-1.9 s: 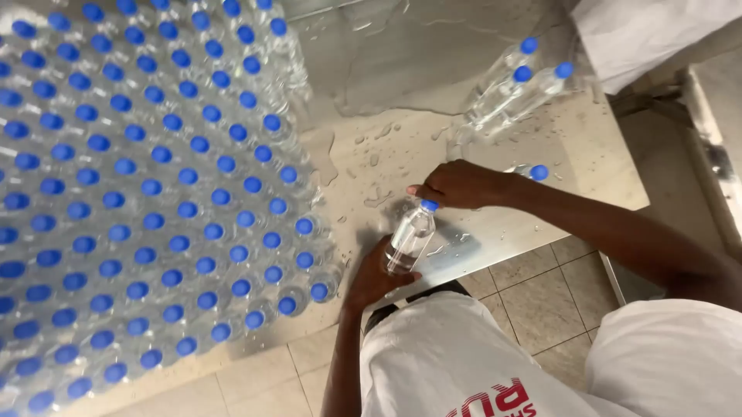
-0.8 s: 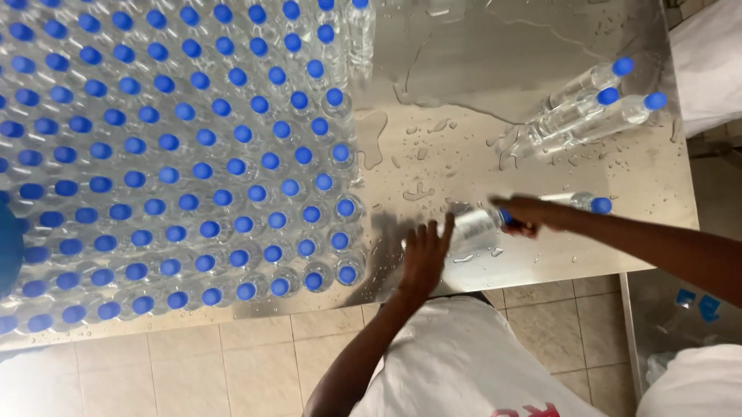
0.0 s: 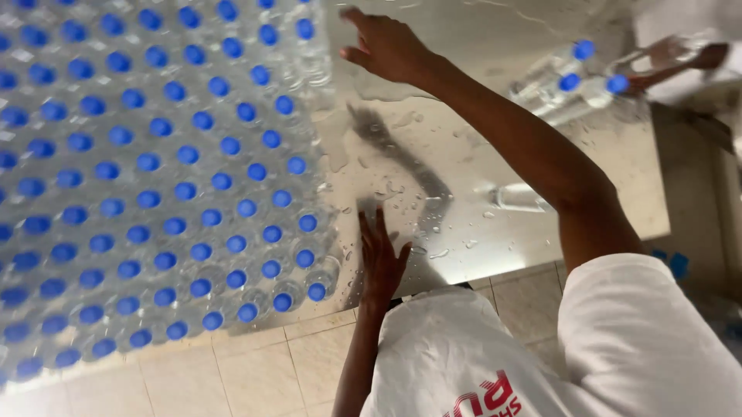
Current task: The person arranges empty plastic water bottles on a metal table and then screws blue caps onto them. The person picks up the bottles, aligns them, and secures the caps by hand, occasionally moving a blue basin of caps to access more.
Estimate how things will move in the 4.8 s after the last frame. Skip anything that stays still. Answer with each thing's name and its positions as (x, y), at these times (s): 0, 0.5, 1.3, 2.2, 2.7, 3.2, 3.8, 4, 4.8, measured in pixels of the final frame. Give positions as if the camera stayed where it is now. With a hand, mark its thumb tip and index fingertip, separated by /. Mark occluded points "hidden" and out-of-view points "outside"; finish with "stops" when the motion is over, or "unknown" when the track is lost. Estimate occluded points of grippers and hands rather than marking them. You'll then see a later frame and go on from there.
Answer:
clear water bottle with blue cap: (540, 102) (502, 124) (394, 222) (427, 300) (437, 233) (332, 103) (309, 94) stops
clear water bottle with blue cap: (548, 74) (548, 74) (548, 74) (548, 74) (548, 74) (548, 74) (532, 82) (489, 109) (389, 235)
left hand: (412, 240)/(378, 208) (432, 245)/(416, 204) (417, 238)/(399, 216) (405, 329)/(441, 316) (430, 254)/(431, 211) (403, 262)/(387, 234) (400, 270)/(389, 248) (420, 259)/(412, 234) (406, 239)/(392, 219)
right hand: (344, 54)/(342, 17) (516, 113)/(535, 99) (438, 182)/(429, 165) (474, 297)/(477, 259) (459, 194)/(467, 211) (320, 89)/(334, 78) (545, 57)/(572, 49) (508, 85)/(523, 86) (429, 205)/(423, 189)

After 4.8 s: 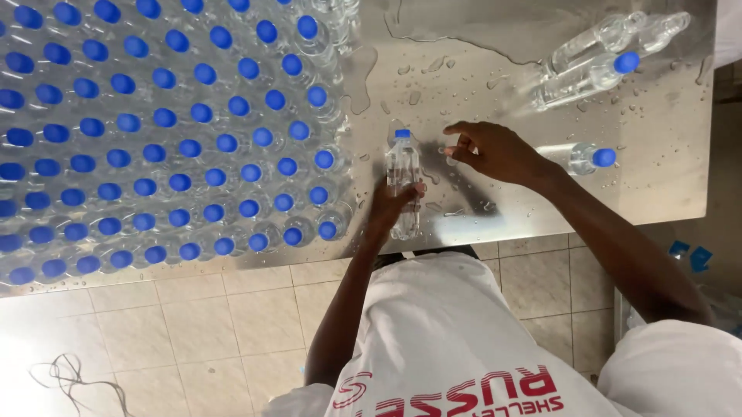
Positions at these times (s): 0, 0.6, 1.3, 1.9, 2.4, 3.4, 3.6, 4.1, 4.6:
clear water bottle with blue cap: (403, 183) (419, 191) (441, 225) (386, 107) (351, 50) stops
clear water bottle with blue cap: (580, 83) (580, 83) (580, 83) (580, 83) (580, 83) (404, 176) (405, 174) (438, 198) (453, 202)
left hand: (420, 188)/(408, 168) (437, 224)/(430, 176) (452, 261)/(457, 226) (419, 171)/(376, 126) (420, 206)/(395, 169) (430, 189)/(403, 167) (433, 190)/(402, 164) (451, 227)/(447, 193) (455, 226)/(447, 185)
right hand: (449, 153)/(445, 136) (454, 162)/(441, 150) (486, 174)/(505, 201) (383, 92)/(397, 78) (527, 30)/(540, 8) (456, 151)/(453, 127) (446, 146)/(435, 124) (469, 168)/(464, 156) (488, 170)/(506, 181)

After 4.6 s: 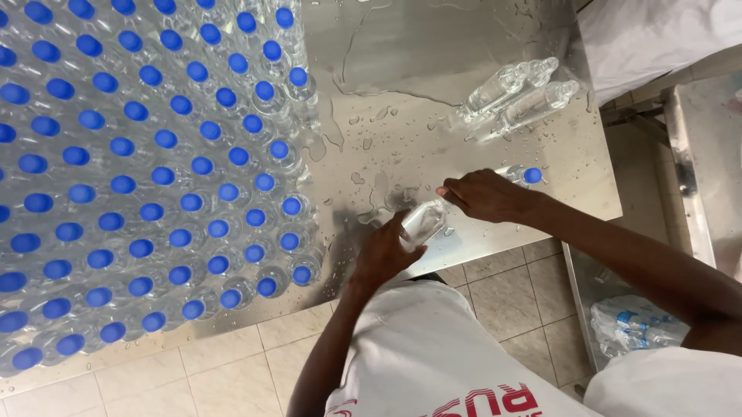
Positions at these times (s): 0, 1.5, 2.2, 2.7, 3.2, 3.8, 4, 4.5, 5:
clear water bottle with blue cap: (417, 227) (410, 215) (299, 142) stops
clear plastic water bottle: (510, 177) (510, 177) (510, 177) (489, 187) (385, 215) (380, 225) (374, 230) (383, 226) (446, 195)
blue bottle cap: (532, 176) (532, 176) (532, 176) (508, 186) (392, 173) (355, 169) (353, 180) (453, 184) (506, 182)
left hand: (423, 249)/(410, 213) (408, 237)/(407, 197) (391, 230)/(363, 196) (441, 238)/(431, 194) (403, 234)/(383, 211) (402, 242)/(369, 206) (399, 245)/(363, 211) (402, 236)/(377, 206) (461, 208)/(439, 180)
right hand: (443, 193)/(460, 201) (428, 178)/(438, 202) (339, 136)/(342, 120) (492, 189)/(506, 183) (426, 174)/(418, 156) (373, 173)/(358, 158) (363, 190)/(347, 175) (463, 179)/(453, 174) (500, 180)/(493, 171)

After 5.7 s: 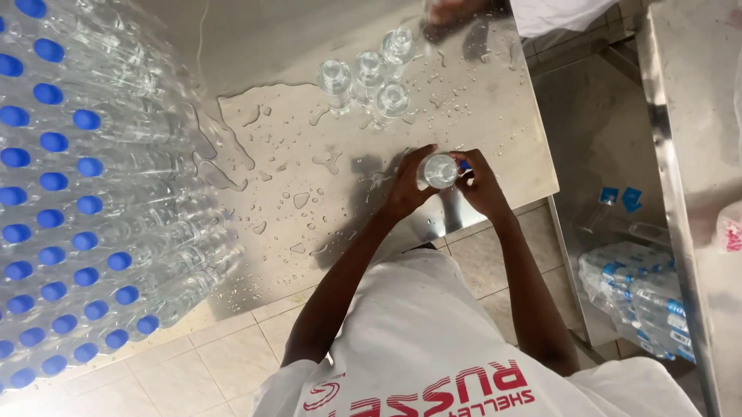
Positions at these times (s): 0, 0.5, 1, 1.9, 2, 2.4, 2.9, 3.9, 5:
clear plastic water bottle: (437, 173) (438, 161) (475, 125) (479, 120) (479, 119) (459, 125) stops
blue bottle cap: (465, 166) hidden hidden hidden hidden (461, 194) (280, 232) (285, 222) (305, 251)
clear plastic water bottle: (336, 86) (336, 86) (336, 86) (314, 142) (314, 138) (305, 184) (291, 224) (298, 211) (289, 279)
left hand: (444, 188)/(434, 147) (383, 198)/(358, 169) (323, 122)/(276, 79) (337, 154)/(302, 125) (341, 145)/(304, 120) (327, 190)/(296, 164) (319, 218)/(292, 190) (321, 214)/(297, 184) (299, 313)/(301, 262)
right hand: (458, 178)/(450, 152) (415, 175)/(450, 149) (451, 133)/(488, 111) (448, 130)/(495, 105) (448, 128)/(502, 106) (451, 189)/(457, 179) (274, 240)/(265, 217) (282, 213)/(273, 202) (293, 237)/(348, 251)

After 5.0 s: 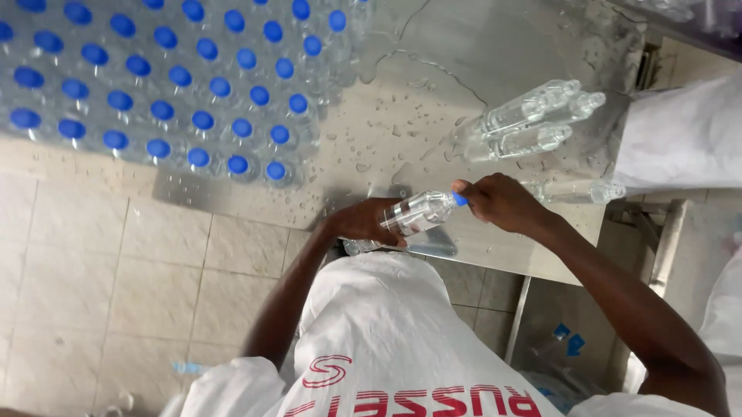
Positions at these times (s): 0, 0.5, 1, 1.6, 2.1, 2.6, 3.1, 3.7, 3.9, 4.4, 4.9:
clear plastic water bottle: (570, 191) (570, 191) (570, 191) (570, 191) (570, 191) (570, 191) (550, 199) (552, 167) stops
blue bottle cap: (460, 198) (459, 218) (438, 264) (442, 198) (312, 83) hidden hidden hidden hidden hidden hidden
clear plastic water bottle: (406, 218) (401, 231) (380, 254) (400, 198) (315, 105) hidden hidden hidden hidden hidden hidden
bunch of uncapped clear bottles: (527, 122) (527, 122) (527, 122) (527, 122) (527, 122) (527, 122) (527, 122) (523, 115) (523, 126) (509, 145) (483, 166)
uncapped clear plastic bottle: hidden hidden hidden hidden hidden (627, 111) (627, 111) (627, 111) (630, 111) (600, 138) (549, 167)
left hand: (407, 248)/(418, 211) (381, 254)/(403, 245) (350, 253)/(394, 268) (382, 216)/(392, 179) (367, 177)/(345, 155) (384, 195)/(385, 179) (506, 72)/(498, 67) (563, 64)/(557, 96) (568, 76)/(557, 114) (556, 92)/(561, 123) (516, 119)/(528, 139)
right hand: (457, 181)/(487, 220) (451, 222)/(468, 222) (423, 279)/(445, 248) (433, 177)/(432, 207) (301, 92)/(309, 74) (473, 199)/(468, 193) (538, 191)/(564, 196) (567, 168)/(593, 170) (576, 150)/(565, 138) (549, 166)/(537, 139) (529, 181)/(510, 160)

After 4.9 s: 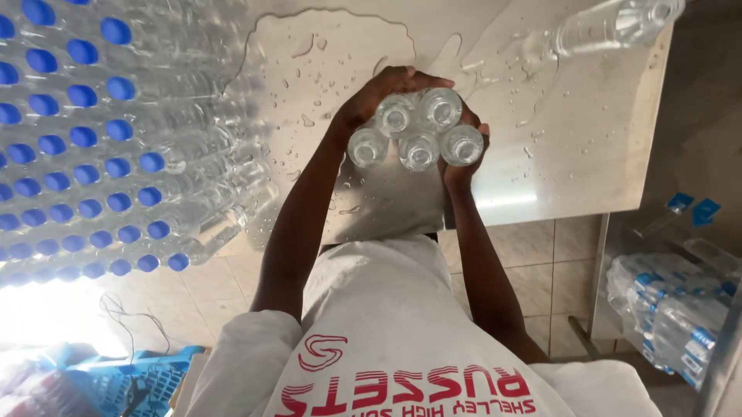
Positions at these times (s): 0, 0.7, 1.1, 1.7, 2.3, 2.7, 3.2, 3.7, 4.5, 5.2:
clear plastic water bottle: (609, 25) (609, 25) (609, 25) (609, 25) (531, 43) (465, 131) (451, 146) stops
bunch of uncapped clear bottles: (414, 132) (382, 176) (377, 181) (366, 185) stops
uncapped clear plastic bottle: (459, 146) (415, 192) (408, 193) (410, 182) (410, 182) (410, 182) (413, 184) (470, 216) (509, 197) (427, 188)
left hand: (413, 71)/(451, 82) (358, 135)/(390, 137) (302, 204)/(315, 178) (302, 240)/(299, 203) (314, 226)/(307, 194) (351, 220)/(321, 181) (348, 211)/(331, 176) (348, 211)/(331, 172) (348, 212)/(332, 171) (346, 213)/(331, 177)
right hand: (489, 123)/(457, 101) (443, 161)/(428, 148) (404, 199)/(434, 168) (533, 95)/(600, 88) (499, 57)/(556, 50) (437, 149)/(480, 125) (396, 201)/(430, 168) (446, 223)/(491, 205) (484, 199)/(524, 169) (406, 203)/(440, 177)

